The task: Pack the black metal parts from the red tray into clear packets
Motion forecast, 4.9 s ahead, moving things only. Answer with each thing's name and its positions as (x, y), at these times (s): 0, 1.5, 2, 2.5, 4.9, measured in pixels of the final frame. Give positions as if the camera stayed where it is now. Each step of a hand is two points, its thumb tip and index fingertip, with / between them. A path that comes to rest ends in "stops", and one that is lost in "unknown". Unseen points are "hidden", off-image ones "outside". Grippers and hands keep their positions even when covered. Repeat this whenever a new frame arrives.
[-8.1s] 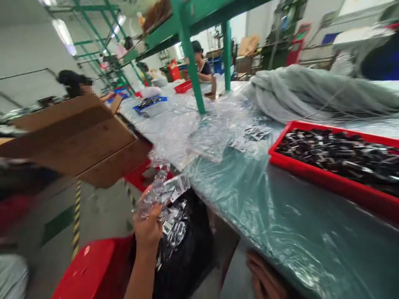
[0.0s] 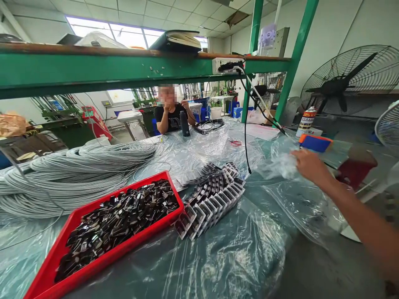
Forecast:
clear plastic bag: (282, 168) hidden (263, 214) (263, 214) hidden
silver blister pack: hidden (194, 222) outside outside outside

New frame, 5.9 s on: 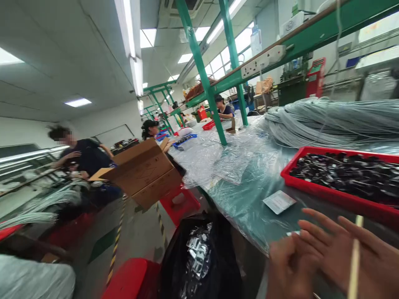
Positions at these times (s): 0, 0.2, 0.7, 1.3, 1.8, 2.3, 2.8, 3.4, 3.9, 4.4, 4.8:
silver blister pack: (294, 235) (306, 235) (312, 244) (315, 250) (311, 252) (313, 252) (310, 256) (315, 250) (301, 246) (291, 209) (338, 171)
thin wooden stick: (355, 257) (371, 256) (346, 214) (329, 214) (327, 218) (337, 213) (326, 221) (342, 216) (327, 214) (343, 204) (359, 195)
left hand: (308, 255)/(313, 262) (296, 244)/(315, 267) (309, 259)/(298, 231) (322, 267)/(305, 236) (313, 258)/(306, 242) (315, 264)/(303, 236) (315, 260)/(306, 244) (321, 260)/(311, 239) (312, 247)/(301, 230) (293, 202)/(287, 199) (341, 160)/(325, 162)
right hand: (332, 230)/(315, 208) (347, 211)/(355, 222) (340, 188)/(334, 213) (314, 201)/(318, 224) (298, 211)/(312, 236) (311, 202)/(325, 225) (297, 213)/(316, 237) (310, 203)/(321, 225) (299, 208)/(316, 229) (341, 237)/(320, 223) (370, 170)/(355, 157)

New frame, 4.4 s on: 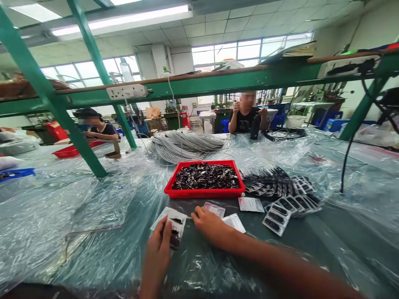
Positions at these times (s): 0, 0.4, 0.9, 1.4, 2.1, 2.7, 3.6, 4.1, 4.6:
silver blister pack: (175, 228) (195, 179) (196, 189) (185, 192) (192, 183) (194, 188) (195, 180) (195, 182) (197, 178)
thin wooden stick: (194, 207) (197, 199) stops
left hand: (171, 222)/(172, 220) (191, 175)/(188, 177) (194, 183)/(193, 185) (184, 183)/(185, 187) (194, 186)/(194, 181) (192, 185)/(188, 180) (192, 186)/(190, 181) (193, 187)/(192, 184) (195, 187)/(195, 185)
right hand: (204, 227)/(195, 224) (200, 177)/(195, 171) (192, 187)/(193, 185) (207, 178)/(203, 176) (197, 188)/(191, 183) (203, 185)/(201, 184) (196, 189)/(192, 184) (196, 189)/(194, 185) (199, 185)/(199, 184)

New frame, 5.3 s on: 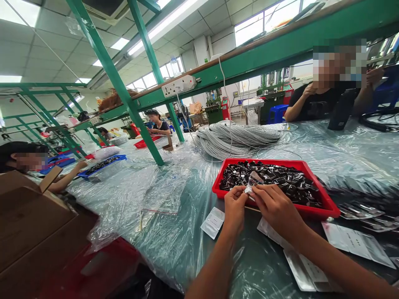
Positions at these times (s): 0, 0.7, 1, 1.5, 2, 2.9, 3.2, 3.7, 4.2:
silver blister pack: (252, 185) (252, 185) (250, 188) (197, 188) (187, 202) stops
silver blister pack: (213, 223) (213, 223) (213, 223) (213, 223) (221, 228) (245, 253) (259, 262) (244, 269) (239, 272)
thin wooden stick: (252, 209) (252, 209) (252, 209) (252, 209) (252, 209) (253, 205) (258, 198) (246, 211) (245, 221)
left hand: (251, 193)/(248, 189) (252, 190)/(248, 188) (252, 189)/(250, 188) (200, 181)/(195, 180) (217, 232)/(207, 222) (232, 253)/(223, 235) (246, 260)/(235, 237) (255, 266)/(239, 246) (252, 262)/(231, 231)
right hand: (254, 195)/(249, 191) (257, 193)/(250, 190) (258, 194)/(248, 188) (277, 176)/(271, 170) (269, 197)/(266, 199) (271, 215)/(265, 214) (261, 220)/(260, 227) (230, 221)/(245, 237) (230, 232)/(247, 251)

